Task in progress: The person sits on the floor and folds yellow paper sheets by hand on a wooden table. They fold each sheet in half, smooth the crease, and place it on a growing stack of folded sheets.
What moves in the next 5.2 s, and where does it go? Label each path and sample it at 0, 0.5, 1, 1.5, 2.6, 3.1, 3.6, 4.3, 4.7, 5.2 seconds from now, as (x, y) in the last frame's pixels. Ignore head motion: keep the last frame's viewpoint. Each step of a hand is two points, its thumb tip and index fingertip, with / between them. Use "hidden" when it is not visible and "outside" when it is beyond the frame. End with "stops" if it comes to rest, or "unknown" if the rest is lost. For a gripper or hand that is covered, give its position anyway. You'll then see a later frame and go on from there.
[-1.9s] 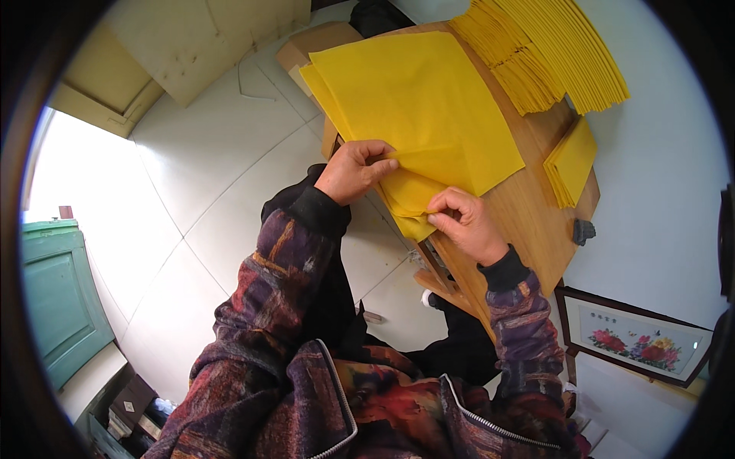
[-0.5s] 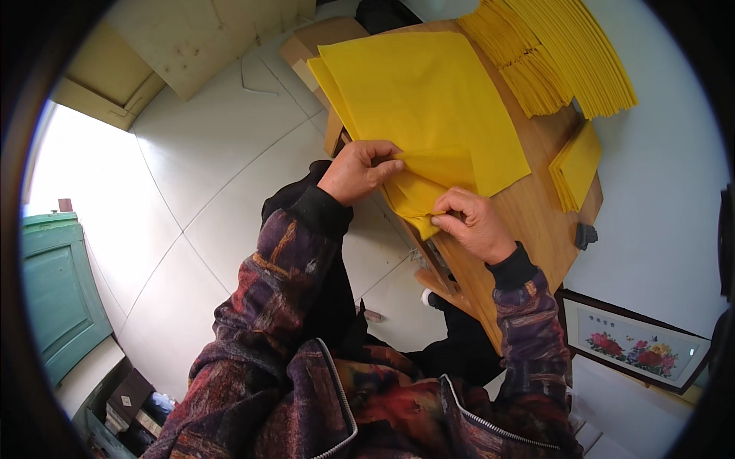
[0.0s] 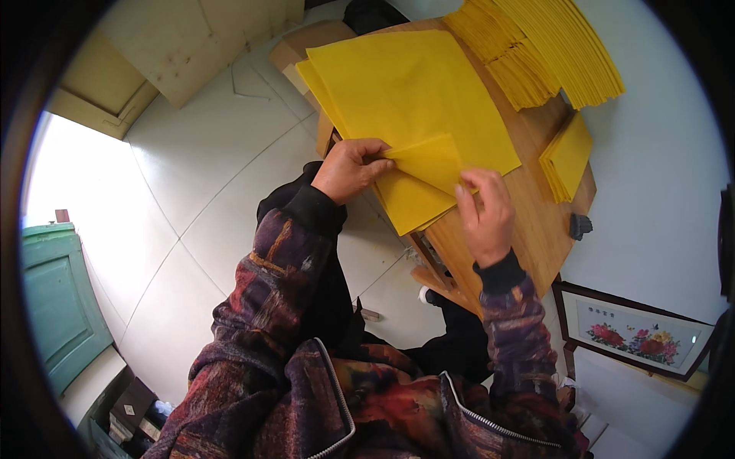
right hand: (450, 194)/(457, 188) (428, 224)/(428, 217) (442, 190)/(450, 196) (421, 230)/(422, 221) (450, 184)/(457, 173) (417, 225)/(417, 217) (417, 232)/(412, 216) (419, 221)/(426, 218) (445, 169)/(455, 178) (415, 225)/(415, 221)

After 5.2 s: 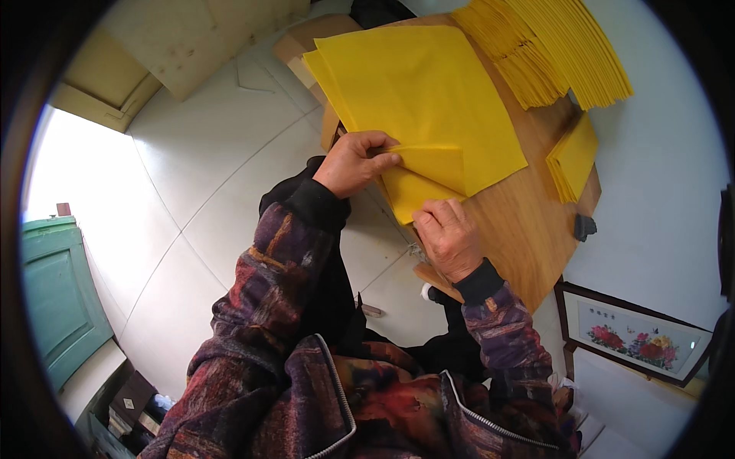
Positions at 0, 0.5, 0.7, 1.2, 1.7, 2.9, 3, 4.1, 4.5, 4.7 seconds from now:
stack of large yellow paper sheets: (412, 110) (413, 111) (420, 111) (431, 111) (420, 115) (414, 110) stops
left hand: (397, 159)/(398, 155) (397, 160)/(399, 156) (389, 160)/(391, 157) (377, 158)/(383, 154) (390, 154)/(392, 153) (399, 157)/(401, 154) stops
right hand: (420, 223)/(420, 218) (422, 220)/(430, 217) (464, 212)/(470, 216) (572, 230)/(583, 230) (578, 227)/(580, 231) (435, 202)/(443, 203) (439, 199)/(447, 200) (426, 220)/(425, 216) (426, 214)/(437, 213) (438, 195)/(448, 201)

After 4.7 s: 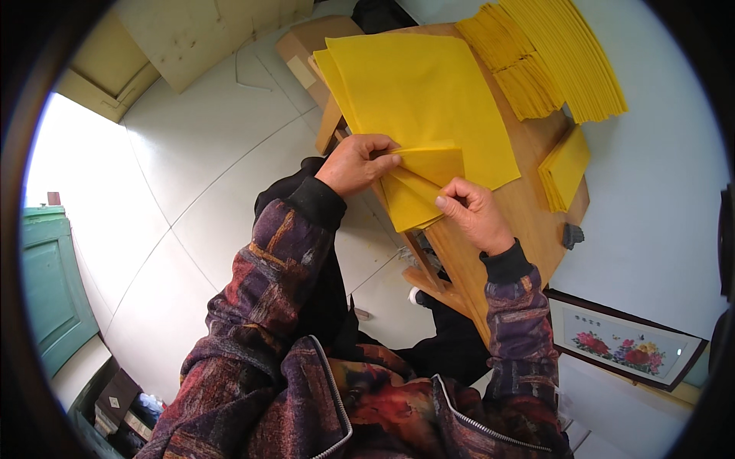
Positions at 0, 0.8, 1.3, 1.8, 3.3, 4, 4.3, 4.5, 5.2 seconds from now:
right hand: (435, 200)/(445, 206) (422, 224)/(423, 221) (426, 222)/(433, 219) (454, 174)/(460, 174) (449, 185)/(457, 193) (423, 226)/(421, 219) (427, 223)/(428, 221) (424, 226)/(428, 222) (421, 219)/(427, 219)

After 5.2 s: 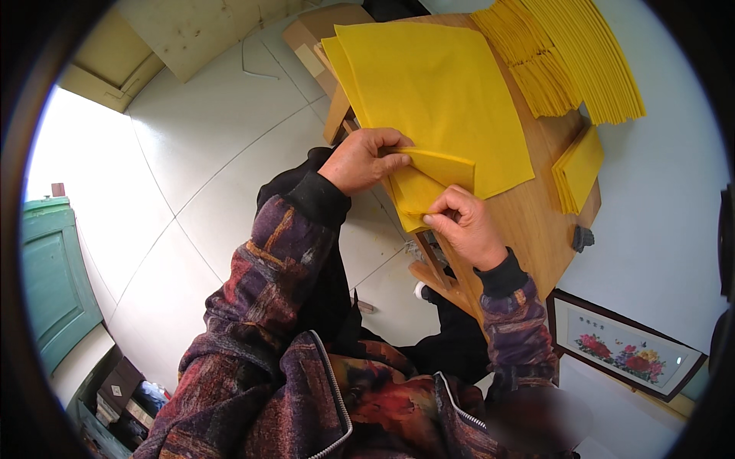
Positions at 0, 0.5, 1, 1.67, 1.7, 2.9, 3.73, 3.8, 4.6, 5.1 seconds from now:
right hand: (429, 217)/(436, 217) (464, 166)/(472, 175) (425, 227)/(425, 220) (438, 223)/(444, 222) (443, 224)/(450, 224) (545, 238)/(546, 241) (438, 219)/(440, 215) (438, 219)/(441, 215) (464, 178)/(471, 183) (453, 208)/(460, 195)

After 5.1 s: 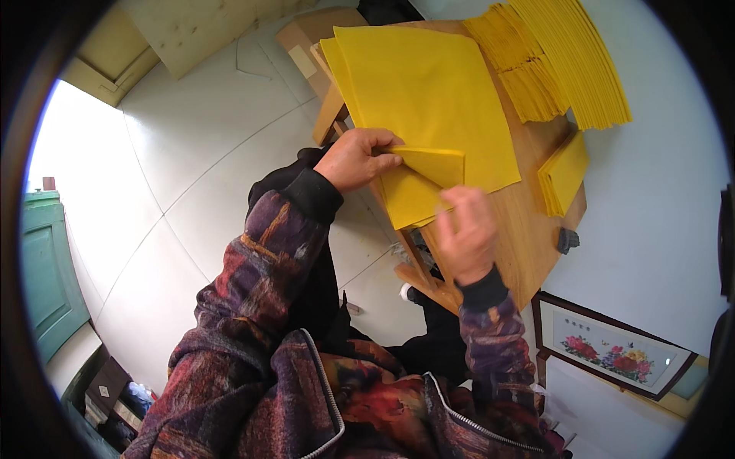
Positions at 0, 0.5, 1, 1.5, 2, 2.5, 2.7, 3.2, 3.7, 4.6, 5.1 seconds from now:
right hand: (440, 207)/(447, 194) (422, 221)/(422, 218) (431, 211)/(439, 212) (446, 195)/(455, 188) (423, 221)/(422, 217) (431, 210)/(437, 211) (445, 198)/(451, 201) (432, 211)/(439, 200) (416, 224)/(416, 217) (452, 175)/(457, 185) (414, 231)/(412, 215)

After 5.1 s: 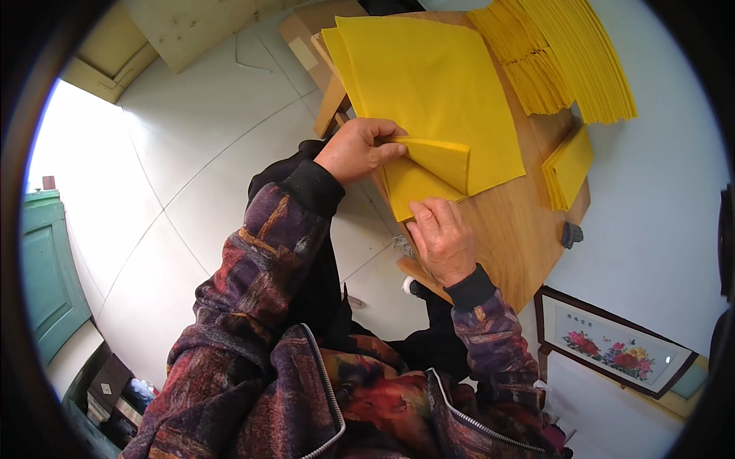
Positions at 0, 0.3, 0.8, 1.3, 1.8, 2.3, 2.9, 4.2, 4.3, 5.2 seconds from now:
right hand: (418, 224)/(416, 207) (422, 215)/(424, 213) (417, 213)/(418, 211) (416, 211)/(423, 211) (457, 173)/(461, 176) (413, 220)/(415, 212) (415, 215)/(423, 214) (558, 230)/(561, 231) (549, 230)/(551, 230) (419, 215)/(425, 212)

